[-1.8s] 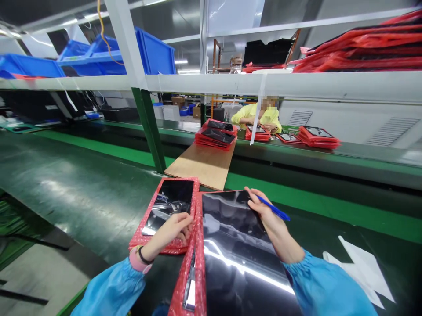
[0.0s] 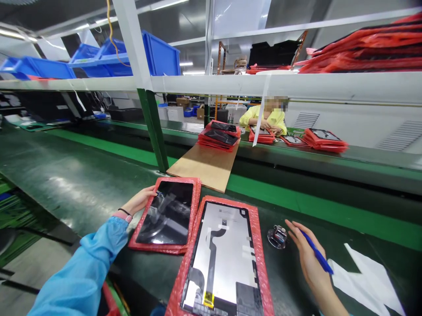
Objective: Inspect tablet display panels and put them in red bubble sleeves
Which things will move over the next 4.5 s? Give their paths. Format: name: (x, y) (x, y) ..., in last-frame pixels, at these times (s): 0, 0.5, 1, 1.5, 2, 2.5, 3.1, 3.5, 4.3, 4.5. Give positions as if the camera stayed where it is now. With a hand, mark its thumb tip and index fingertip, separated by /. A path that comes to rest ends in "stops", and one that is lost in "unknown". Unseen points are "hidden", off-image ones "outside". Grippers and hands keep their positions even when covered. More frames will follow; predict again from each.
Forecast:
blue pen: (316, 252) (296, 281) (277, 285) (287, 272) (367, 295) (334, 260) (321, 225) (324, 236) (348, 267) (329, 258)
tablet display panel: (168, 212) (178, 204) stops
red bubble sleeve: (167, 216) (176, 206) stops
tablet display panel: (222, 259) (222, 259) (222, 259) (224, 259) (232, 228) (237, 204) (250, 199) (253, 203) (277, 202) (261, 201)
left hand: (161, 187)/(164, 186) (185, 194)/(185, 191) (202, 227)/(201, 222) (221, 234)/(218, 217) (222, 203)/(220, 188) (222, 184)/(215, 165) (231, 206)/(252, 200) (240, 222)/(264, 215) (225, 184)/(224, 187) (214, 177)/(214, 176)
right hand: (295, 227)/(293, 224) (254, 254)/(254, 265) (237, 270)/(254, 289) (246, 255)/(253, 270) (312, 229)/(292, 227) (278, 216)/(277, 218) (313, 208)/(272, 190) (300, 217)/(265, 202) (325, 248)/(307, 229) (301, 238)/(283, 216)

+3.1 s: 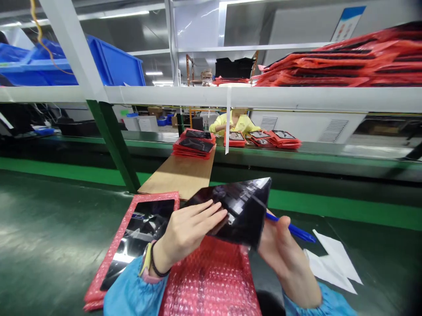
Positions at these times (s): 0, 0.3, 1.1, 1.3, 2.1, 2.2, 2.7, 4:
blue pen: (291, 229) (295, 242) (319, 271) (302, 264) (256, 253) (255, 255) (267, 279) (314, 289)
tablet display panel: (228, 211) (231, 215) (252, 210) (237, 212) (201, 190) (199, 190) (200, 194) (201, 226)
left hand: (209, 224)/(227, 214) (219, 242)/(241, 230) (198, 201)/(198, 205) (186, 195)/(186, 193) (169, 191)/(169, 191) (167, 192)/(168, 191) (160, 190)/(161, 188) (158, 197)/(160, 203)
right hand: (283, 214)/(246, 199) (273, 227)/(241, 212) (297, 255)/(281, 236) (276, 247)/(259, 225) (229, 240)/(235, 196) (226, 242)/(234, 198) (232, 265)/(233, 209) (255, 245)/(244, 254)

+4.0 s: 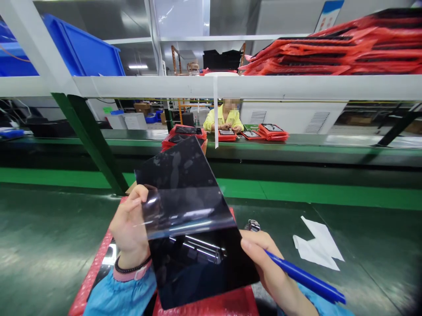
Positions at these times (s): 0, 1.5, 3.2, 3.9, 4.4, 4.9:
blue pen: (303, 276) (270, 268) (299, 228) (291, 227) (288, 222) (288, 217)
tablet display panel: (191, 224) (203, 237) (246, 246) (232, 249) stops
left hand: (142, 198)/(144, 204) (157, 222)/(164, 229) (222, 276)/(230, 249) (223, 299)/(190, 206) (214, 270)/(185, 194) (217, 267)/(206, 207)
right hand: (246, 238)/(236, 248) (222, 273)/(259, 257) (269, 211)/(281, 204) (261, 215)/(270, 205) (257, 209)/(264, 204) (259, 204)/(265, 202)

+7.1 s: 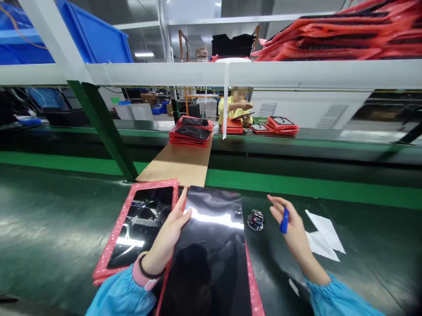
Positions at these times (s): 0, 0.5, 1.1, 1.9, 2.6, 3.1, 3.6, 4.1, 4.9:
blue pen: (285, 220) (271, 221) (256, 265) (289, 268) (263, 268) (263, 270) (270, 259) (337, 260) (293, 225)
tablet display panel: (210, 253) (213, 262) (201, 270) (142, 221) (138, 224) stops
red bubble sleeve: (208, 258) (208, 258) (205, 262) (142, 228) (136, 229) stops
tablet display panel: hidden hidden hidden (211, 261) (211, 261) (211, 261) (216, 256) (220, 226) (217, 198)
left hand: (195, 206)/(189, 189) (189, 212)/(189, 212) (185, 225)/(178, 227) (137, 205)/(138, 193) (178, 231)/(178, 222) (185, 242)/(185, 231) (208, 240)/(210, 228) (202, 209)/(202, 190) (198, 187)/(195, 170)
right hand: (268, 206)/(271, 199) (260, 211)/(260, 211) (239, 251)/(234, 241) (261, 237)/(250, 238) (227, 262)/(245, 277) (231, 262)/(247, 276) (235, 241)/(237, 256) (295, 213)/(276, 209) (248, 196)/(258, 207)

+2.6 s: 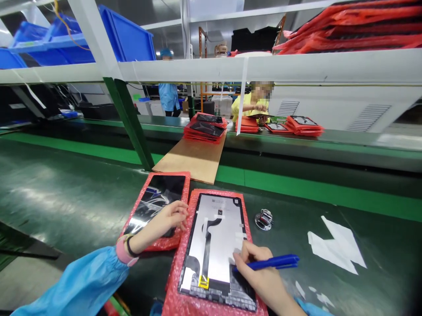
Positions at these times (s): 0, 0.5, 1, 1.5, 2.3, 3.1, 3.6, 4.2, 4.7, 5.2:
blue pen: (269, 262) (269, 264) (277, 254) (350, 262) (304, 222) (313, 219) (305, 234) (310, 226) (281, 236) (310, 246)
tablet display panel: (217, 249) (217, 249) (222, 244) (228, 216) (228, 190) (245, 193) (252, 185) (241, 182) (213, 167) (212, 182)
left hand: (189, 217)/(188, 210) (194, 227)/(195, 218) (216, 228)/(218, 218) (212, 198)/(213, 182) (210, 177)/(208, 162) (224, 205)/(248, 201) (217, 197)/(225, 195) (196, 165)/(195, 167) (172, 164)/(175, 165) (164, 162)/(167, 166)
right hand: (233, 251)/(250, 268) (236, 252)/(251, 267) (242, 233)/(242, 247) (307, 212)/(287, 206) (259, 191)/(268, 202) (296, 203)/(252, 188) (276, 217)/(265, 188) (291, 209)/(263, 189) (244, 219)/(253, 180) (257, 210)/(244, 202)

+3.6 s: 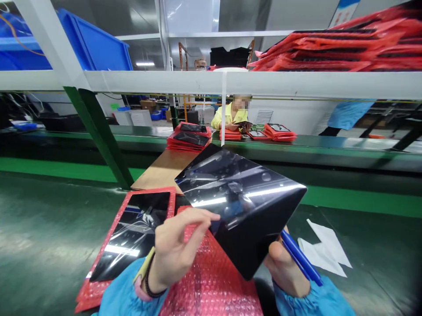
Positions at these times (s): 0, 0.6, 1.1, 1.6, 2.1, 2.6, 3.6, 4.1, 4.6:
blue pen: (300, 257) (305, 247) (278, 265) (309, 276) (331, 281) (307, 276) (308, 279) (347, 277) (318, 233)
tablet display panel: (241, 202) (229, 201) (198, 186) (197, 204) (192, 210) (207, 237) (213, 228) (236, 238) (249, 244)
left hand: (204, 221)/(212, 220) (178, 185)/(177, 187) (148, 186)/(152, 188) (140, 184)/(142, 189) (142, 182)/(142, 186) (146, 195)/(167, 203) (171, 222)/(179, 226) (190, 244)/(200, 242) unknown
right hand: (269, 239)/(254, 203) (283, 229)/(252, 206) (235, 247)/(242, 197) (248, 235)/(234, 224) (259, 233)/(250, 263) (247, 242)/(229, 232) (258, 247)/(292, 247) (288, 240)/(332, 259) (279, 216)/(305, 206)

